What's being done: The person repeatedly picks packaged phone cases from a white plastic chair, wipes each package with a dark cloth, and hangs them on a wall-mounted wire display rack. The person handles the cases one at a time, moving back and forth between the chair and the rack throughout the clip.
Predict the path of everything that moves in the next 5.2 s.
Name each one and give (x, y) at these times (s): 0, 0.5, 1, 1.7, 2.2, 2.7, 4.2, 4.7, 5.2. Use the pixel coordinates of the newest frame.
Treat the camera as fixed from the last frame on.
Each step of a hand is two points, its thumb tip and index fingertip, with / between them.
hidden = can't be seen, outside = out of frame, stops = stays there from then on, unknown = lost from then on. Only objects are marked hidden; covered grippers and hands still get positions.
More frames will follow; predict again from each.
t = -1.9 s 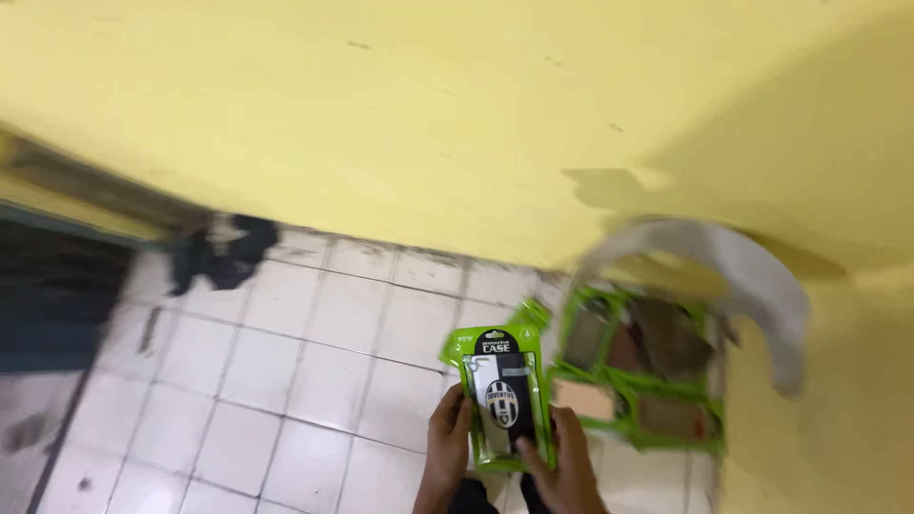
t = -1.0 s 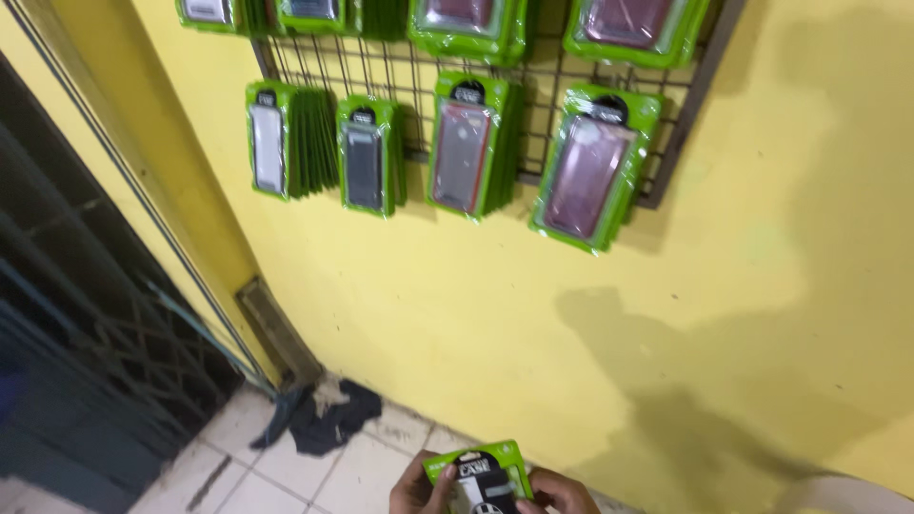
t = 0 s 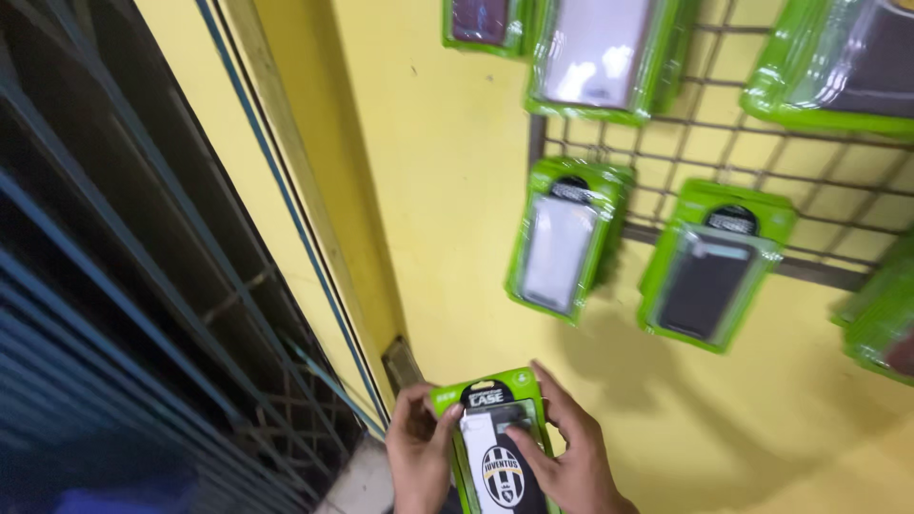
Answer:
packaged black-and-white Juventus phone case: (498, 460) (450, 143) outside outside hidden hidden hidden hidden hidden
left hand: (460, 409)/(444, 391) (389, 143)/(357, 61) outside (444, 231)/(445, 208) outside outside outside outside outside
right hand: (513, 429)/(534, 371) (435, 102)/(450, 59) outside (437, 257)/(448, 219) outside outside outside outside outside

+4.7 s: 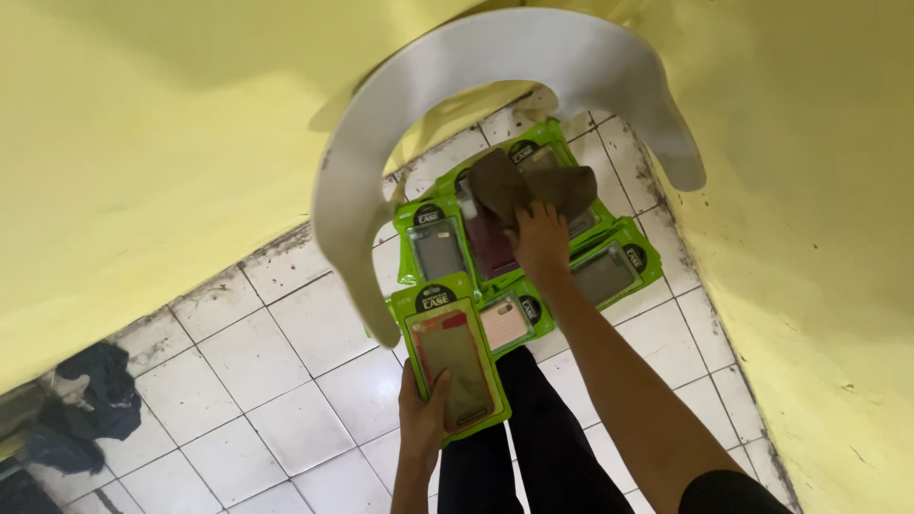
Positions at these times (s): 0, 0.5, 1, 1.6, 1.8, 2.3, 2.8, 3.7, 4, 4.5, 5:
packaged clear phone case with red trim: (450, 364) outside outside outside outside outside (434, 438) (385, 485) (461, 442) (509, 417) outside
dark brown-gray cloth: (528, 188) outside outside outside hidden hidden hidden outside (503, 483) (501, 251) (506, 272)
left hand: (447, 371)/(429, 347) (433, 510)/(488, 460) outside outside outside outside (358, 502)/(397, 415) outside/(348, 503) (404, 464)/(422, 413) (473, 406)/(490, 388) outside/(423, 490)
right hand: (506, 228)/(521, 204) outside/(462, 500) outside outside unknown

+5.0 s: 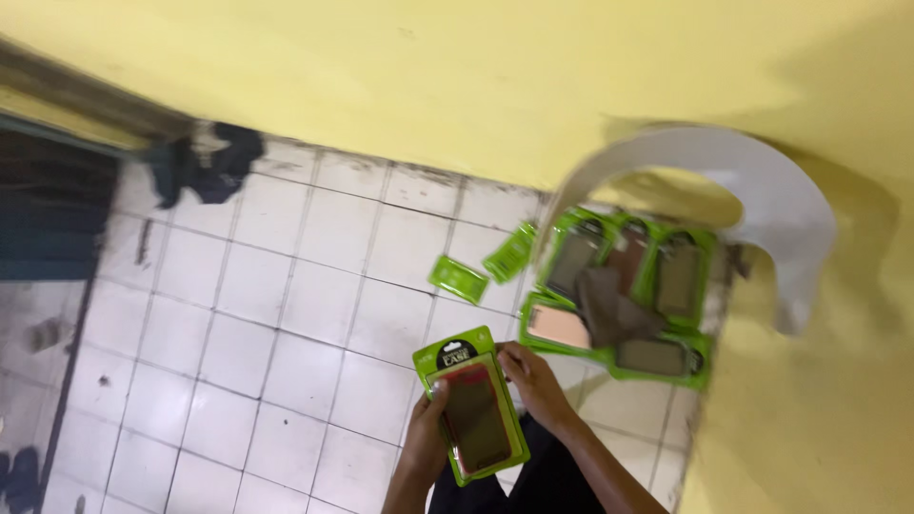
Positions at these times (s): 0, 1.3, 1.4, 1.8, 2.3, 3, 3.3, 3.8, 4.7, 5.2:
packaged clear phone case with red trim: (473, 408) outside outside outside hidden hidden hidden hidden hidden hidden
left hand: (440, 381)/(464, 376) outside outside outside unknown
right hand: (502, 356)/(498, 356) outside outside outside unknown

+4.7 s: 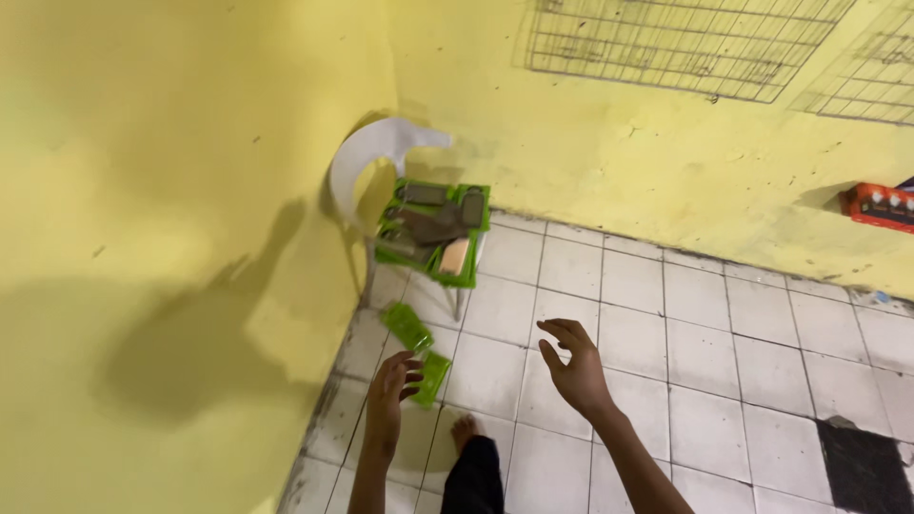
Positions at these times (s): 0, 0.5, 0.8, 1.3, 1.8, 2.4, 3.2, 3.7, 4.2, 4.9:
packaged translucent phone case with black trim: (473, 208) (473, 208) (473, 208) (467, 216) (451, 260) (436, 235) (407, 183) (433, 182) (401, 155) (436, 166)
dark brown-gray cloth: (436, 224) (436, 224) (436, 224) (436, 224) (410, 228) (413, 192) (430, 148) (399, 130) (431, 177) (414, 98)
left hand: (400, 364)/(414, 352) (423, 205)/(429, 204) (415, 201)/(416, 200) (433, 229)/(430, 229) (441, 260)/(433, 273) (426, 241)/(415, 248) (397, 181)/(369, 192) (423, 198)/(413, 171) (412, 146)/(373, 133) (441, 175)/(415, 181)
right hand: (540, 339)/(538, 319) (505, 204)/(503, 201) (462, 194)/(477, 196) (472, 210)/(481, 213) (415, 224)/(409, 212) (425, 184)/(419, 181) (442, 131)/(435, 150) (448, 129)/(400, 99) (494, 173)/(428, 161) (415, 76)/(405, 89)

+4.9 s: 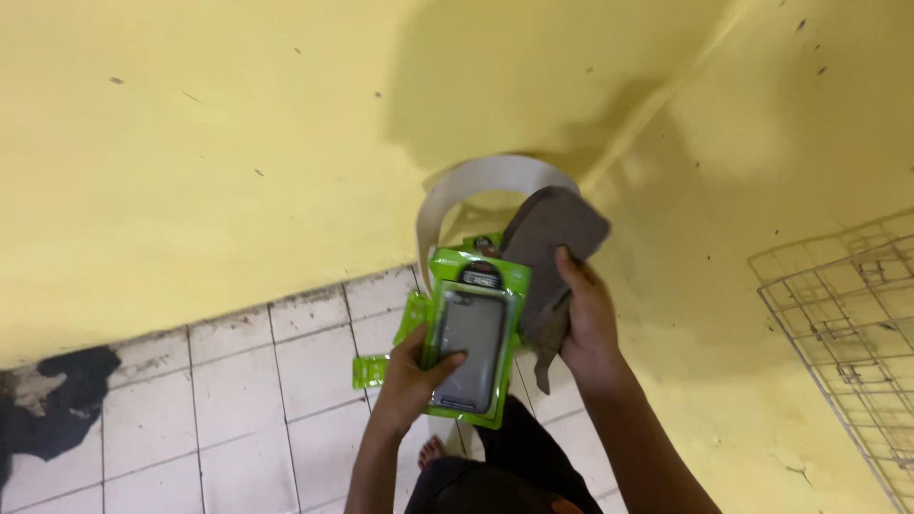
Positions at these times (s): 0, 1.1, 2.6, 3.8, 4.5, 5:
packaged translucent phone case with black trim: (473, 340) (455, 342) outside hidden hidden hidden
dark brown-gray cloth: (550, 257) (499, 282) hidden hidden hidden hidden
left hand: (461, 355)/(448, 320) (446, 348)/(438, 345) outside unknown
right hand: (556, 254)/(538, 247) (499, 281)/(506, 273) outside unknown

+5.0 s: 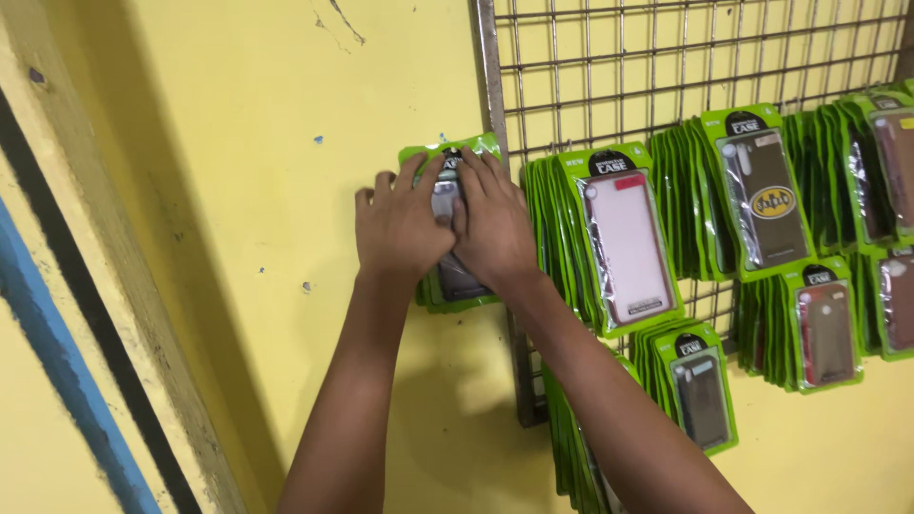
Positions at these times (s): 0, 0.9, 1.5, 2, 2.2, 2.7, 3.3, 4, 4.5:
packaged translucent phone case with black trim: (456, 228) (459, 210) (444, 227) hidden hidden hidden hidden hidden hidden
left hand: (442, 217)/(436, 157) (450, 221)/(436, 161) (442, 414)/(413, 357) outside outside outside outside outside outside
right hand: (458, 202)/(464, 161) (465, 215)/(466, 154) (494, 410)/(493, 354) outside outside outside outside outside outside

